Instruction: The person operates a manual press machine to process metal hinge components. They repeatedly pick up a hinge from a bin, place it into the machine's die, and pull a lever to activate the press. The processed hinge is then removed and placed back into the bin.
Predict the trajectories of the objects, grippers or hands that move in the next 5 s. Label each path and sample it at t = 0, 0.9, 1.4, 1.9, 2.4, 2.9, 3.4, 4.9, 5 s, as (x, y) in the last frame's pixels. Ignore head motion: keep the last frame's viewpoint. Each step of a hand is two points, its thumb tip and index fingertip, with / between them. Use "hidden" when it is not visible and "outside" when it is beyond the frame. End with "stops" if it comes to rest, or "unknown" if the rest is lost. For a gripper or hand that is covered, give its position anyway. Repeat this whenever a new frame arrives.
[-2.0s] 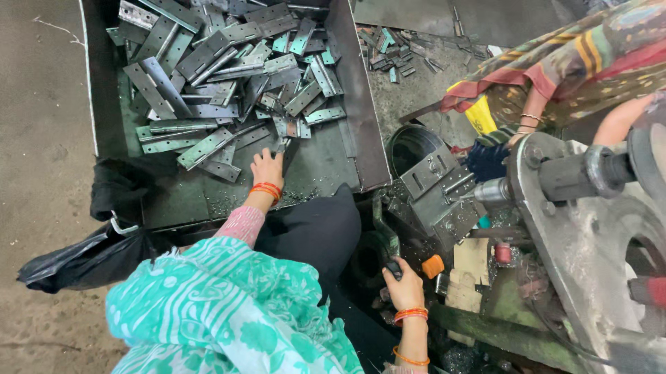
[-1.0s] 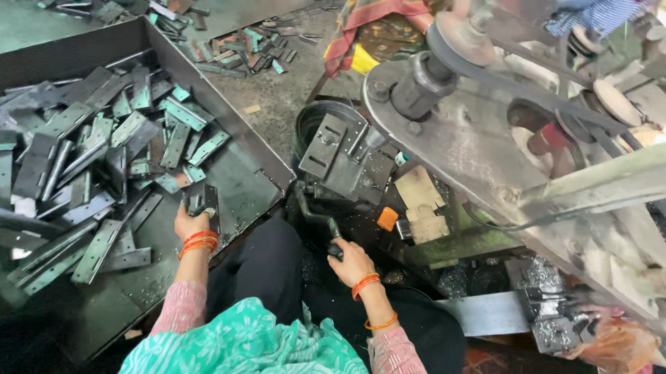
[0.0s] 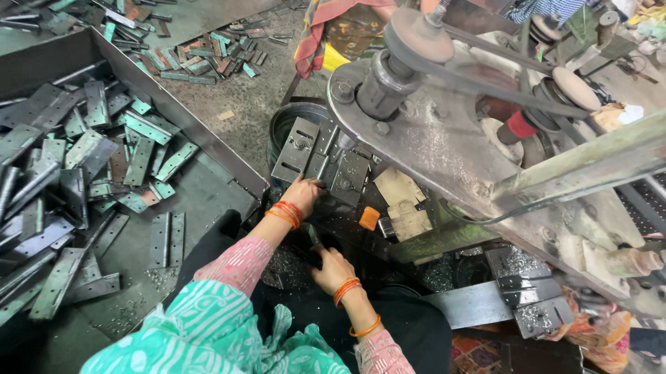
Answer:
metal lever with black grip: (315, 246) (308, 261) (308, 265) (307, 265) (315, 245) (309, 262) (310, 245) (314, 238) (313, 245)
steel hinge: (322, 169) (325, 140) (323, 156) (325, 148) (328, 146) (330, 140) (316, 173) (320, 168) (322, 166)
left hand: (308, 199)/(322, 193) (312, 182)/(312, 180) (313, 183)/(312, 178) (319, 173)/(317, 172) (318, 172)/(315, 170) (321, 168)/(319, 166) (304, 210)/(302, 205) (310, 197)/(309, 184) (310, 196)/(310, 184)
right hand: (310, 268)/(314, 247) (307, 282)/(311, 259) (302, 286)/(305, 265) (299, 289)/(303, 264) (315, 264)/(319, 244) (302, 285)/(305, 262) (306, 261)/(311, 239) (316, 254)/(324, 228) (312, 270)/(320, 243)

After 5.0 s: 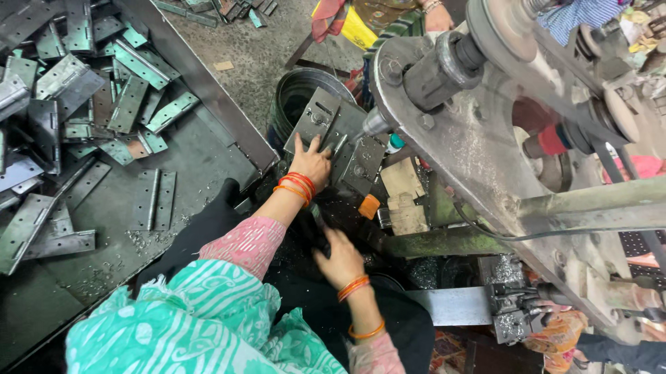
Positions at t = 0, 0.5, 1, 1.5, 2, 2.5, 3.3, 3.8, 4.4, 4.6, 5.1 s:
metal lever with black grip: (319, 231) (320, 233) (315, 239) (309, 247) (315, 234) (319, 235) (320, 232) (307, 246) (320, 227) stops
steel hinge: (338, 149) (338, 143) (339, 133) (339, 136) (339, 133) (342, 133) (349, 122) (353, 116) hidden hidden hidden
steel hinge: (154, 201) (154, 201) (154, 201) (154, 201) (154, 201) (154, 201) (154, 201) (154, 201) (158, 180) (167, 183) (218, 131)
left hand: (321, 178)/(323, 165) (323, 166)/(323, 162) (329, 158)/(329, 155) (332, 162)/(329, 160) (329, 163)/(327, 160) (331, 157)/(329, 156) (340, 147)/(335, 141) (339, 146)/(336, 144) (171, 179)/(165, 171) (177, 188)/(155, 167) (221, 144)/(209, 115)
right hand: (316, 256)/(326, 229) (316, 252)/(325, 231) (310, 258)/(320, 230) (303, 264)/(314, 242) (311, 252)/(321, 230) (316, 252)/(324, 232) (317, 251)/(325, 227) (296, 264)/(305, 244) (315, 243)/(321, 224) (312, 243)/(319, 223) (311, 249)/(317, 229)

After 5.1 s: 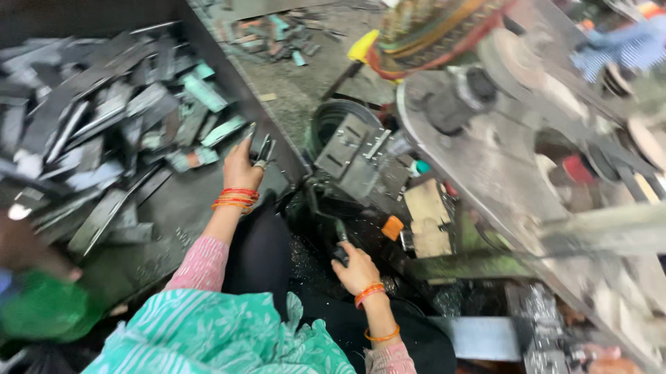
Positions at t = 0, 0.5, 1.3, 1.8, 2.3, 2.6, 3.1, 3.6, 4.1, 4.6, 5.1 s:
metal lever with black grip: (340, 245) (337, 244) (329, 257) (329, 260) (335, 244) (325, 265) (333, 251) (337, 249) (320, 269) (336, 243) (340, 243)
steel hinge: (258, 149) (367, 159) (368, 150) (366, 146) (365, 146) (357, 149) (358, 150) (363, 148) (363, 145) (358, 165) (363, 175)
left hand: (258, 163)/(250, 138) (343, 191)/(341, 178) (345, 189)/(344, 181) (343, 190)/(342, 183) (346, 187)/(345, 181) (349, 182)/(347, 177) (352, 175)/(351, 172) (355, 178)/(352, 174) (353, 174)/(350, 172) (338, 197)/(336, 191) (346, 200)/(352, 186)
right hand: (333, 263)/(340, 244) (334, 267)/(341, 243) (321, 274)/(326, 256) (319, 277)/(325, 256) (332, 260)/(338, 243) (315, 282)/(320, 263) (329, 266)/(340, 243) (332, 264)/(339, 245) (309, 289)/(314, 269) (331, 260)/(336, 243) (335, 254)/(349, 233)

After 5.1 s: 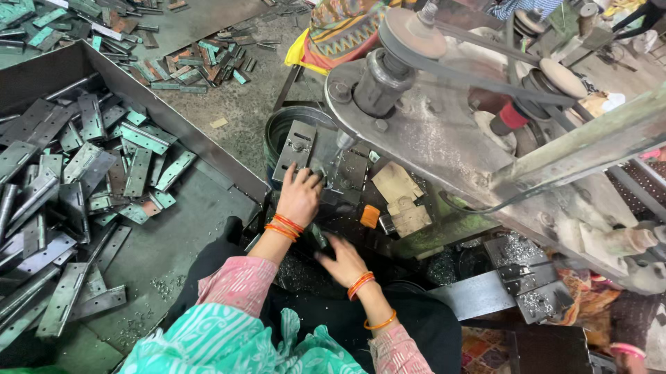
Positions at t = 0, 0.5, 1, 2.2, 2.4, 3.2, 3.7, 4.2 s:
metal lever with black grip: (322, 241) (333, 258) (333, 258) (314, 250) (309, 264) (316, 266) (312, 262) (312, 246)
steel hinge: (316, 171) (345, 178) (318, 170) (320, 153) (323, 152) (328, 139) (321, 154) hidden
left hand: (315, 199)/(318, 185) (312, 178)/(315, 158) (308, 199)/(307, 184) (312, 182)/(312, 176) (313, 178)/(314, 174) (320, 175)/(318, 170) (315, 194)/(315, 178) (297, 297)/(300, 281)
right hand: (318, 253)/(327, 230) (356, 198)/(366, 187) (320, 225)/(324, 201) (313, 268)/(319, 245) (308, 283)/(312, 260) (310, 290)/(313, 264) (308, 280)/(311, 254) (318, 311)/(317, 273)

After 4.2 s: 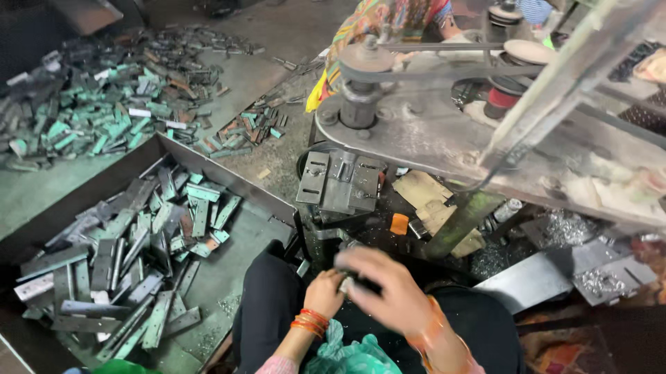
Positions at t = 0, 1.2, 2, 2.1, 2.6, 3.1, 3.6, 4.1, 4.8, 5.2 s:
left hand: (344, 287)/(347, 274) (344, 263)/(343, 253) (305, 254)/(304, 241) (279, 243)/(274, 230) (200, 263)/(186, 253) (165, 254)/(134, 256) (185, 262)/(160, 269) (242, 242)/(226, 235) (229, 236)/(229, 234) (228, 244)/(222, 238)
right hand: (352, 273)/(351, 241) (286, 177)/(287, 137) outside outside (382, 308)/(376, 295) (365, 311)/(363, 303) (362, 315)/(358, 306) (358, 315)/(354, 306) (353, 324)/(348, 315) (341, 327)/(334, 315)

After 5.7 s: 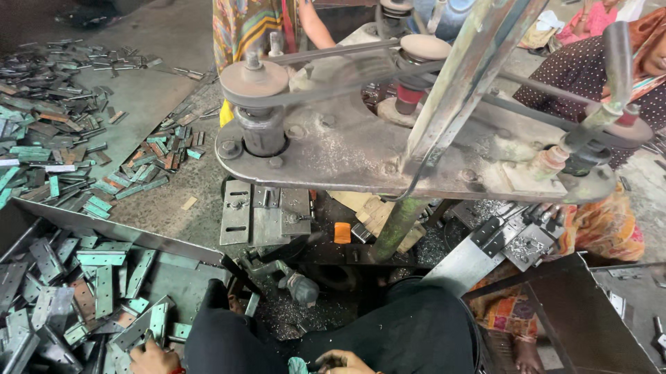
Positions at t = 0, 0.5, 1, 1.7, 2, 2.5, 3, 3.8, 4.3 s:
metal lever with black grip: (299, 286) (299, 286) (299, 286) (299, 286) (299, 286) (309, 291) (308, 292) (312, 299) (311, 297)
steel hinge: (156, 322) (141, 324) (188, 270) (275, 218) (276, 211) (279, 203) (276, 201) stops
left hand: (170, 341)/(144, 321) (165, 338)/(148, 333) (184, 275)/(173, 265) (286, 255)/(283, 241) (279, 248)/(280, 242) (280, 237)/(288, 227) (270, 227)/(270, 225) (275, 208)/(275, 209) (271, 223)/(272, 221)
right hand: (322, 370)/(313, 360) (325, 372)/(315, 361) (329, 371)/(319, 360) (337, 365)/(329, 352) (347, 313)/(342, 299) (313, 310)/(323, 284) (311, 310)/(323, 285) (315, 322)/(327, 294) (312, 318)/(323, 287)

